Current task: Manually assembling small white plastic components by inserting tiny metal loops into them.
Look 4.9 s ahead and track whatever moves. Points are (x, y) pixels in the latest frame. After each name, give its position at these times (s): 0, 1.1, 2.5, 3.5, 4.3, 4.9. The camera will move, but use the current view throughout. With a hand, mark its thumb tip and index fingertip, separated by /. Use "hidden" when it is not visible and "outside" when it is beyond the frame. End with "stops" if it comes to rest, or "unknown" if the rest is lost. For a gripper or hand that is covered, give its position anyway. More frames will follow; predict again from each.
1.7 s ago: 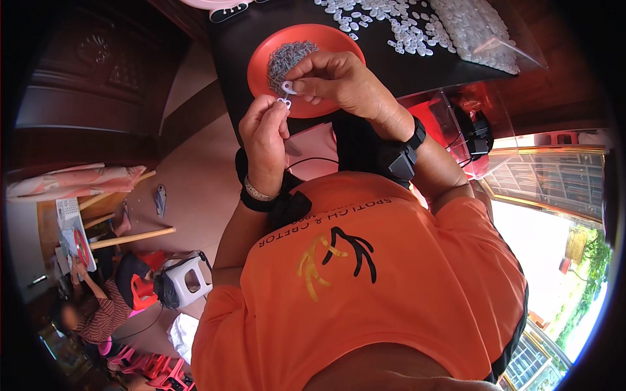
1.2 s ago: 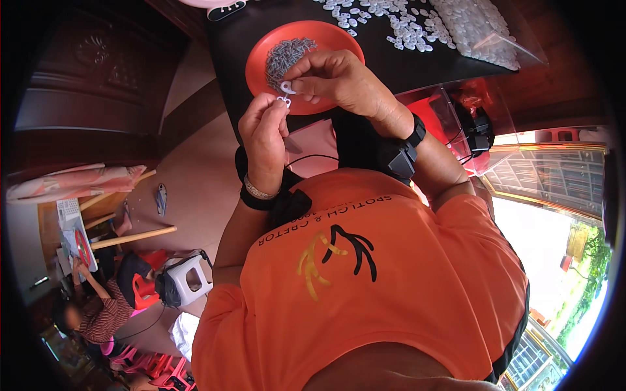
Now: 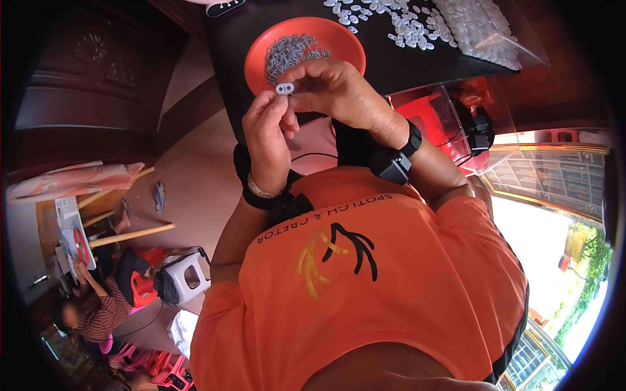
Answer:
white oval two-hole plastic shell: (285, 89) (288, 97) (292, 108) hidden hidden hidden
left hand: (279, 96)/(288, 104) (274, 96)/(290, 102) (275, 104)/(286, 121) (280, 92)/(294, 105) (277, 94)/(291, 106) (306, 106)/(304, 113)
right hand: (291, 100)/(285, 91) (289, 112)/(284, 87) (289, 124)/(296, 107) outside (365, 7)/(366, 5) (305, 101)/(303, 102)

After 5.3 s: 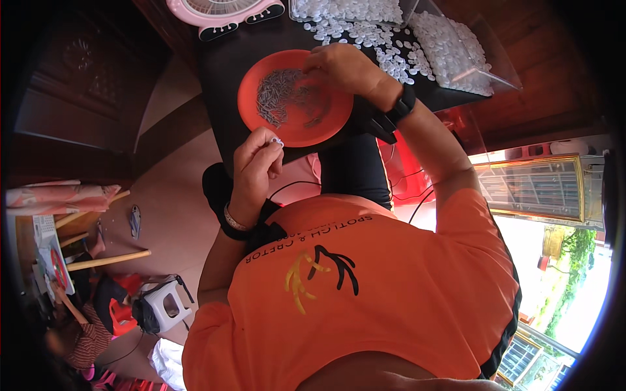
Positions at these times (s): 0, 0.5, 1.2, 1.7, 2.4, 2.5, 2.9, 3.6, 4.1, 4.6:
white plastic two-loop insert: (277, 142) (274, 137) (285, 132) (289, 135) (278, 137) (274, 140) (276, 144) (282, 133) (281, 140) (284, 142)
tiny metal spring: hidden hidden (288, 123) (287, 129) (279, 130) (275, 132) (278, 137) (283, 126) (283, 135) hidden
white oval two-hole plastic shell: hidden hidden hidden hidden hidden hidden (336, 35) (296, 102) (285, 127) (285, 135)
left hand: (276, 142)/(278, 154) (271, 139)/(274, 149) (284, 133)/(285, 143) (288, 136)/(288, 150) (276, 137)/(280, 147) (271, 140)/(276, 149) (271, 144)/(276, 156) (279, 133)/(283, 144) (280, 141)/(283, 149) (282, 143)/(282, 157)
right hand: (312, 73)/(308, 70) (309, 80)/(305, 75) (294, 116)/(292, 121) (290, 124)/(293, 130) (332, 73)/(331, 71) (359, 40)/(359, 38) (340, 40)/(337, 35) (308, 102)/(297, 94) (295, 128)/(287, 121) (295, 138)/(287, 131)

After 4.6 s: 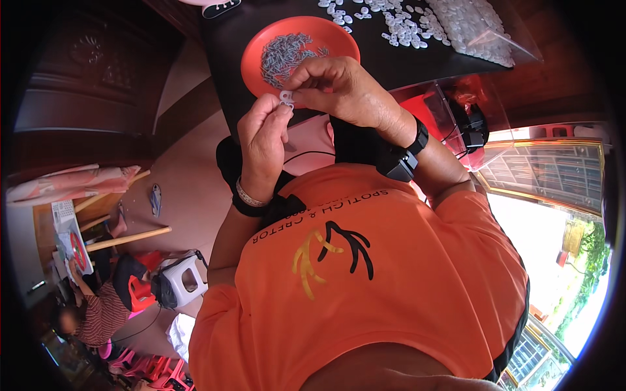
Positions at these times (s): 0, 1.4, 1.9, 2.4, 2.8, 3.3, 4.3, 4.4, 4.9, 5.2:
white oval two-hole plastic shell: (287, 97) (293, 108) (293, 114) hidden hidden hidden hidden hidden hidden hidden
white plastic two-loop insert: hidden hidden hidden hidden hidden (335, 29) (298, 113) (297, 111) (287, 113) (287, 113)
left hand: (285, 105)/(285, 119) (278, 104)/(290, 117) (277, 107)/(288, 124) (281, 105)/(296, 113) (280, 112)/(294, 120) (281, 107)/(299, 116) (292, 113)/(298, 123) (292, 112)/(297, 123) (283, 115)/(288, 126) (283, 115)/(288, 126)
right hand: (297, 99)/(289, 93) (293, 122)/(291, 102) (296, 122)/(298, 108) outside (369, 15)/(364, 13) (341, 31)/(343, 27) (318, 70)/(312, 63) (324, 40)/(323, 36) (322, 44)/(326, 40) (318, 47)/(323, 43)

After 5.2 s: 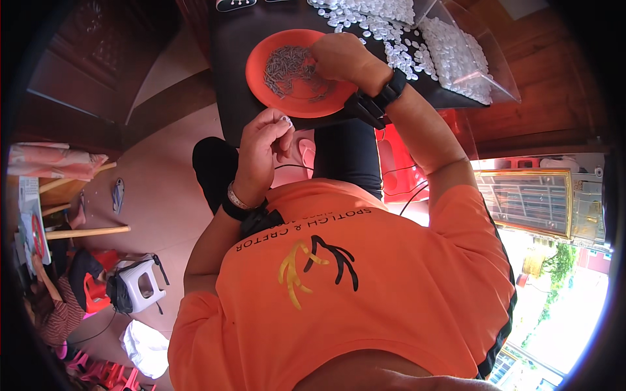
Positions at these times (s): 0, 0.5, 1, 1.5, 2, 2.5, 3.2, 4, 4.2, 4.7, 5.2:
white plastic two-loop insert: (287, 119) (287, 113) (290, 97) (292, 102) (292, 106) (287, 107) (286, 93) hidden hidden hidden hidden
white oval two-hole plastic shell: hidden hidden hidden hidden hidden (349, 39) (298, 77) (285, 93) (286, 101) (292, 109) (290, 111)
left hand: (282, 120)/(285, 132) (282, 112)/(287, 124) (288, 97)/(291, 110) (292, 101)/(290, 118) (296, 109)/(292, 125) (284, 105)/(288, 119) (283, 92)/(289, 103) (279, 98)/(287, 107) (277, 97)/(288, 108) (277, 99)/(291, 104) (273, 104)/(289, 109)
right hand: (319, 62)/(323, 60) (314, 61)/(308, 58) (311, 66)/(311, 71) (299, 96)/(299, 100) (301, 104)/(304, 106) (350, 40)/(350, 37) (309, 80)/(299, 73) (293, 108)/(291, 90) (294, 115)/(292, 95) (287, 118)/(286, 94) (288, 121)/(284, 101)

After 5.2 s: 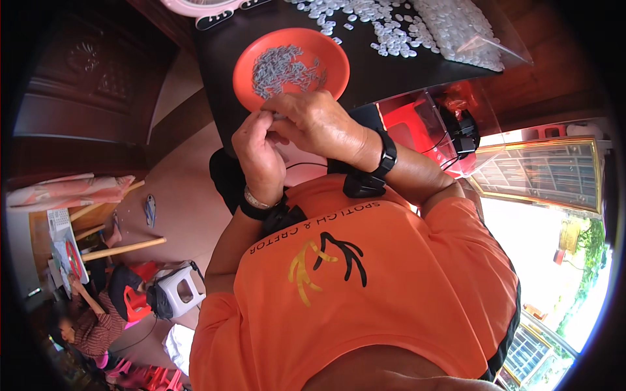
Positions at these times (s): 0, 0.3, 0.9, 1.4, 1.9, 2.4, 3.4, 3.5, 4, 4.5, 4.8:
white plastic two-loop insert: hidden hidden hidden hidden hidden (316, 56) (279, 129) (275, 129) (273, 128) (267, 121) (274, 114)
left hand: (261, 112)/(279, 114) (261, 111)/(279, 110) (268, 112)/(284, 117) (266, 111)/(287, 116) (273, 119)/(292, 124) (277, 113)/(293, 113) (275, 132)/(283, 139) (271, 131)/(278, 140) (268, 130)/(273, 141) (264, 122)/(272, 131) (272, 116)/(279, 125)
right hand: (280, 125)/(269, 108) (274, 126)/(270, 102) (280, 125)/(281, 111) outside (348, 25)/(351, 23) (322, 58)/(320, 54) (298, 72)/(297, 70) (304, 66)/(303, 63) (296, 71)/(298, 67) (299, 74)/(296, 68) (290, 91)/(285, 92)

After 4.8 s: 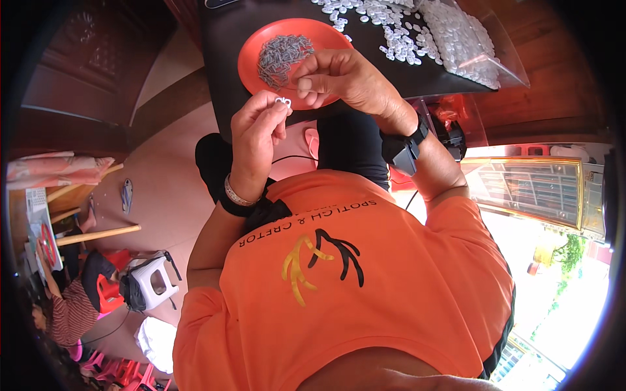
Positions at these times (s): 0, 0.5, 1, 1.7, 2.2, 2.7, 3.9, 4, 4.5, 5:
white plastic two-loop insert: (283, 102) (287, 109) (286, 110) (285, 111) (287, 101) (271, 94) (277, 104) (277, 104) (277, 105) hidden
tiny metal spring: (292, 87) (285, 102) (286, 103) (288, 104) (290, 94) (271, 87) (280, 98) (280, 99) hidden hidden
white oval two-hole plastic shell: hidden hidden hidden (336, 23) (325, 43) (282, 90) (282, 89) (282, 89) (278, 97) (282, 99)
left hand: (280, 103)/(285, 114) (286, 110)/(283, 126) (289, 117)/(289, 128) (279, 112)/(282, 126) (283, 101)/(288, 112) (267, 95)/(278, 101) (275, 104)/(277, 117) (276, 104)/(277, 117) (274, 103)/(278, 118) (274, 99)/(284, 108)
right hand: (303, 80)/(296, 81) (287, 98)/(293, 108) (292, 109)/(298, 110) (334, 28)/(334, 22) (331, 38)/(319, 35) (292, 88)/(287, 83) (292, 89)/(283, 84) (291, 90)/(282, 85) (287, 100)/(281, 93) (289, 115)/(284, 92)

